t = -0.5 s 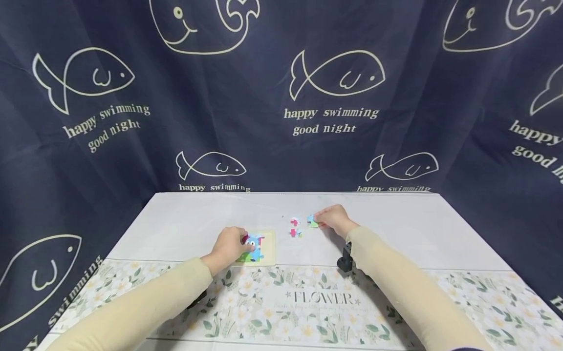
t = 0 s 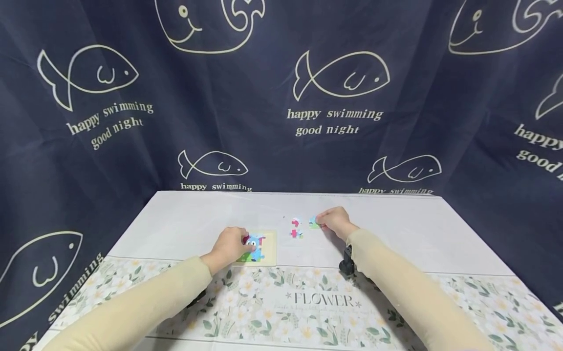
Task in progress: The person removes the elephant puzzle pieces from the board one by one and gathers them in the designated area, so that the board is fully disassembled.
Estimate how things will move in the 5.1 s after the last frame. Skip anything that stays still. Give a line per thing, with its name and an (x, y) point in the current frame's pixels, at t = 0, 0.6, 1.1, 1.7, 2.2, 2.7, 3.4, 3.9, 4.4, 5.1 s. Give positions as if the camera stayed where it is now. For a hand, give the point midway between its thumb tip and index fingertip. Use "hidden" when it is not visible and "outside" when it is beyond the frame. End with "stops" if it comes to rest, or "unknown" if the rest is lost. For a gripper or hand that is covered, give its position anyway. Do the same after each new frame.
right hand: (323, 222) (326, 216) (325, 215) (316, 214) (305, 217) (292, 221) (279, 228) (274, 232) (271, 234) (267, 236)

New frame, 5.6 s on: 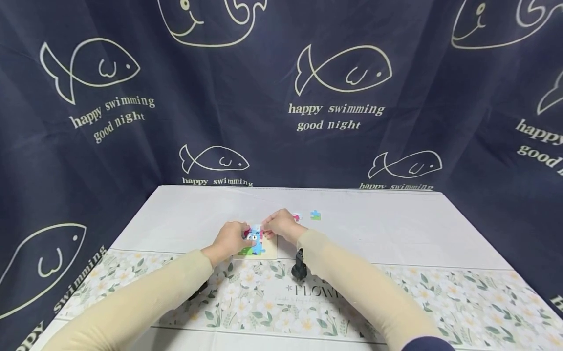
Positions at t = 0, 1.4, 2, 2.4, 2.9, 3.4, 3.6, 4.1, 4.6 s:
pale blue and pink puzzle piece: (257, 228) (270, 221) (278, 220) (284, 217) (291, 214) (306, 213) (310, 214) (322, 213) (332, 214)
right hand: (267, 229) (280, 222) (289, 219) (296, 217) (303, 214) (318, 213) (321, 213) (335, 212) (344, 213)

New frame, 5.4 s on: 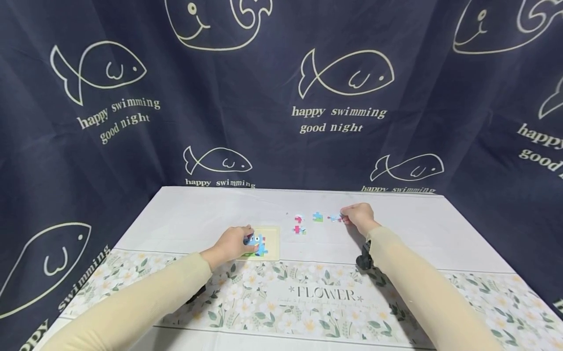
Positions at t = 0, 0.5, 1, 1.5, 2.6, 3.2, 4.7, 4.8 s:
right hand: (348, 213) (340, 211) (327, 212) (314, 215) (291, 219) (277, 224) (266, 240) (266, 241)

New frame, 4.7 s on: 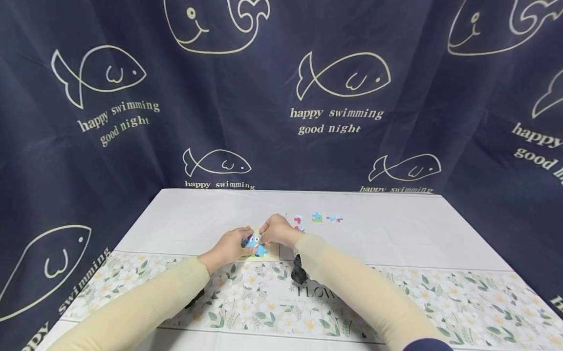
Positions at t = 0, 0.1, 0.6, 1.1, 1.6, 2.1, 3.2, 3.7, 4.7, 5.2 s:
elephant eye puzzle piece: (256, 239) (256, 239) (256, 237) (257, 234) (267, 231) (271, 226) (289, 221) (302, 219) (317, 229) (319, 230)
right hand: (265, 241) (265, 242) (264, 238) (264, 231) (273, 224) (279, 220) (297, 216) (311, 214) (326, 225) (328, 226)

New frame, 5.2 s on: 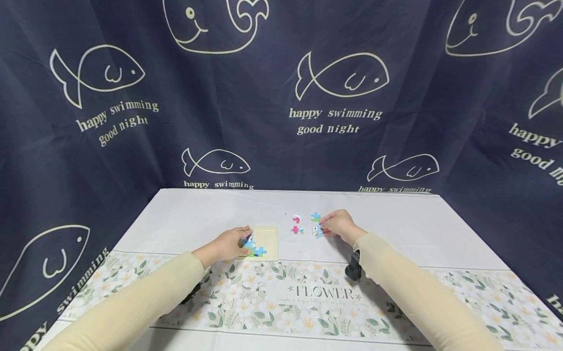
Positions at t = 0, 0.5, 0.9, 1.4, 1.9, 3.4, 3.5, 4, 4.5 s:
right hand: (327, 225) (329, 219) (325, 218) (311, 219) (295, 224) (266, 248) stops

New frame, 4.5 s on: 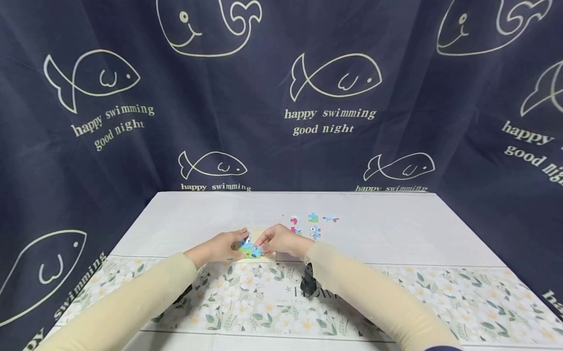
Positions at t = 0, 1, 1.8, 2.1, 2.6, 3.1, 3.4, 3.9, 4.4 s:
blue and green edge puzzle piece: (255, 252) (257, 250) (279, 235) (284, 234) (292, 230) (302, 228) (314, 225) (327, 221) (333, 228)
right hand: (263, 250) (267, 246) (288, 233) (293, 231) (302, 227) (312, 224) (323, 221) (337, 218) (342, 226)

